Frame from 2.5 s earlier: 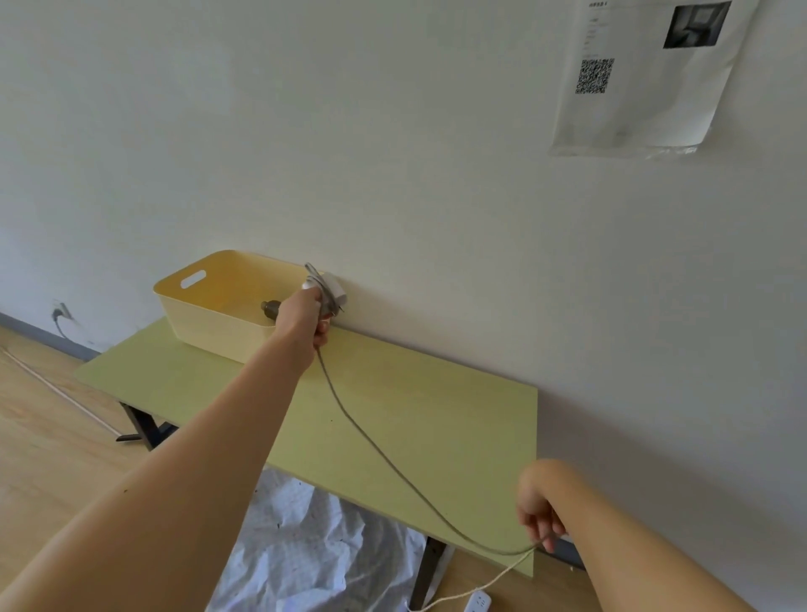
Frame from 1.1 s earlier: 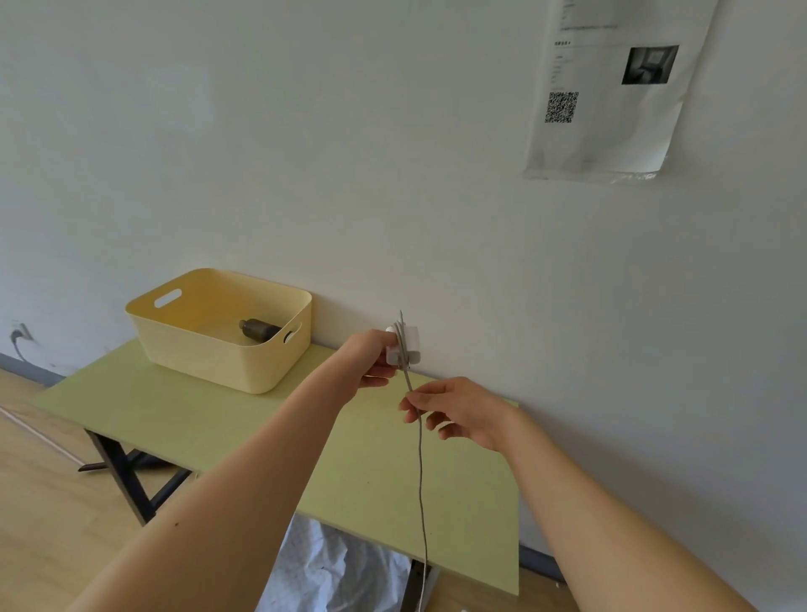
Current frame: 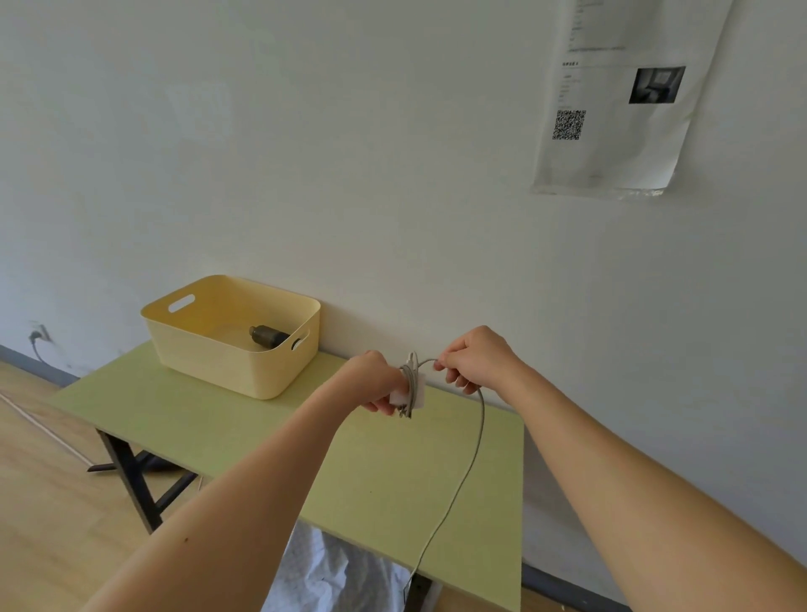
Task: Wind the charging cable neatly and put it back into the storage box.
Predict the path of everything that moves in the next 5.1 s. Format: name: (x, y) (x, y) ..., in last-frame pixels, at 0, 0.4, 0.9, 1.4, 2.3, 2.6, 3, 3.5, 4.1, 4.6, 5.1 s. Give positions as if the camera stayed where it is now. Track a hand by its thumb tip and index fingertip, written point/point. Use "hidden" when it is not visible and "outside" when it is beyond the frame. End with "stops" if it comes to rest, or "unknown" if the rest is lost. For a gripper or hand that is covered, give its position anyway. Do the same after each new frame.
white charger with grey cable: (409, 389) (406, 371) (408, 364) (424, 383) (409, 400) (408, 379) (421, 378) (437, 404) (433, 431) (433, 401) (425, 368)
left hand: (394, 392)/(397, 399) (400, 370)/(395, 379) (398, 358)/(399, 369) (411, 389)/(423, 395) (401, 410)/(403, 415) (405, 379)/(406, 389) (416, 373)/(420, 384) (423, 397)/(432, 412) (424, 420)/(430, 416) (421, 397)/(415, 407) (421, 361)/(417, 376)
right hand: (445, 361)/(438, 369) (424, 362)/(423, 376) (415, 395)/(408, 407) (430, 423)/(433, 427) (437, 372)/(427, 388) (424, 392)/(417, 407) (426, 421)/(421, 435) (449, 432)/(453, 429) (458, 405)/(462, 404) (461, 375)/(456, 381) (439, 393)/(439, 389)

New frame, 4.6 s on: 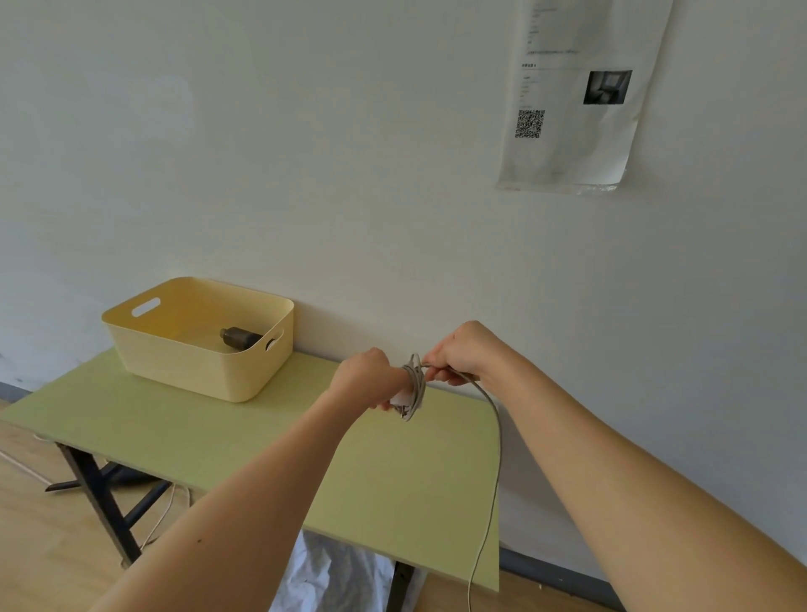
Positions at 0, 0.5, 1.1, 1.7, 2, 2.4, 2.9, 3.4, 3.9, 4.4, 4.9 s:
white charger with grey cable: (409, 390) (400, 359) (421, 361) (445, 419) (445, 416) (429, 402) (421, 378) (406, 358) (412, 401) (383, 399) (370, 387)
left hand: (397, 387)/(392, 398) (396, 353)/(393, 368) (416, 357)/(418, 371) (435, 409)/(439, 417) (434, 408)/(434, 411) (420, 401)/(419, 407) (413, 373)/(414, 383) (402, 352)/(402, 366) (400, 391)/(406, 407) (377, 390)/(374, 400) (366, 380)/(369, 392)
right hand: (435, 364)/(430, 370) (414, 382)/(414, 378) (435, 397)/(434, 410) (466, 397)/(465, 396) (465, 384)/(462, 383) (458, 350)/(456, 356) (442, 371)/(439, 378) (407, 405)/(404, 415) (427, 410)/(428, 413) (414, 367)/(419, 367) (386, 370)/(377, 380)

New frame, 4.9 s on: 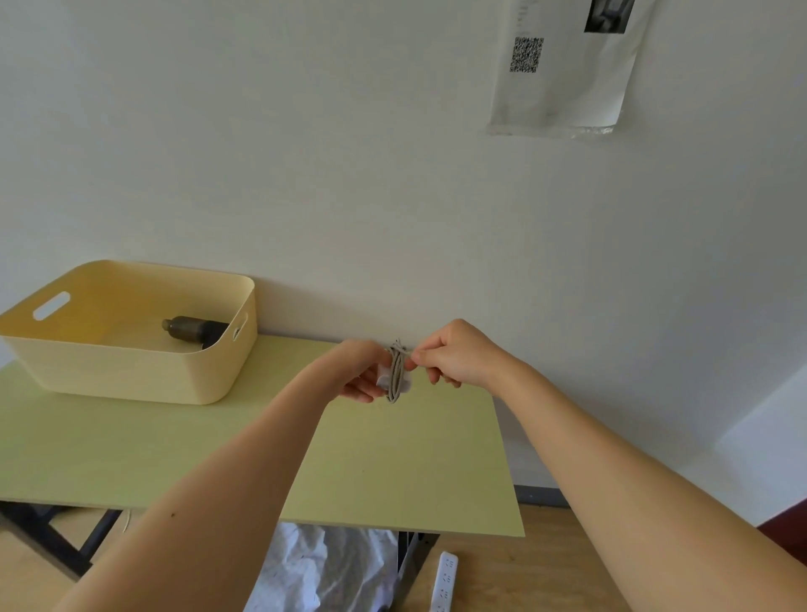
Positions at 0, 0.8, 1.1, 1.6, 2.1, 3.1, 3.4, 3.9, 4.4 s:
white charger with grey cable: (396, 374) (417, 328) (433, 337) (422, 332) (394, 286) (439, 288) (444, 291) (439, 297) (452, 313)
left hand: (387, 366)/(393, 379) (404, 336)/(421, 341) (423, 337)/(441, 346) (415, 333)/(432, 339) (387, 290)/(403, 291) (436, 272)/(452, 292) (457, 290)/(453, 301) (454, 306)/(437, 305) (467, 332)/(444, 324)
right hand: (415, 353)/(407, 367) (428, 377)/(429, 387) (449, 356)/(446, 353) (450, 308)/(454, 302) (447, 300)/(440, 298) (444, 291)/(459, 301) (447, 283)/(461, 293) (465, 282)/(464, 273) (457, 285)/(457, 291)

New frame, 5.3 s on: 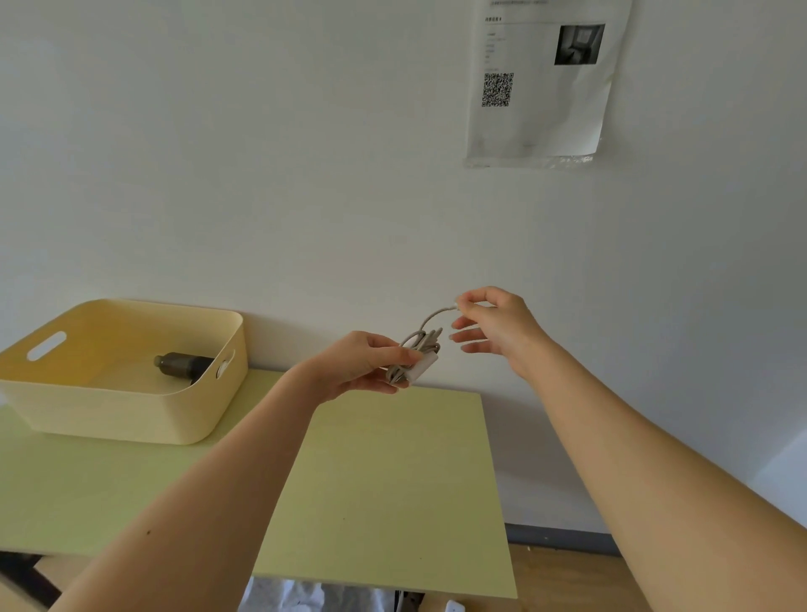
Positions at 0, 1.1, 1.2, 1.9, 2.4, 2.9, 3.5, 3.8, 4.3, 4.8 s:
white charger with grey cable: (415, 358) (419, 346) (418, 341) (414, 322) (419, 317) (419, 311) (405, 314) (396, 307) (300, 317) (172, 279)
left hand: (417, 359)/(415, 367) (423, 337)/(420, 350) (423, 330)/(421, 347) (402, 335)/(423, 326) (385, 336)/(392, 319) (354, 319)/(341, 345) (386, 303)/(387, 333) (382, 304)/(385, 324) (286, 318)/(279, 311) (163, 272)/(166, 264)
right hand: (459, 302)/(457, 301) (440, 316)/(426, 317) (443, 314)/(427, 309) (413, 323)/(410, 315) (421, 310)/(423, 312) (422, 303)/(422, 303) (404, 299)/(390, 306) (394, 294)/(379, 301) (297, 309)/(299, 312) (170, 272)/(185, 274)

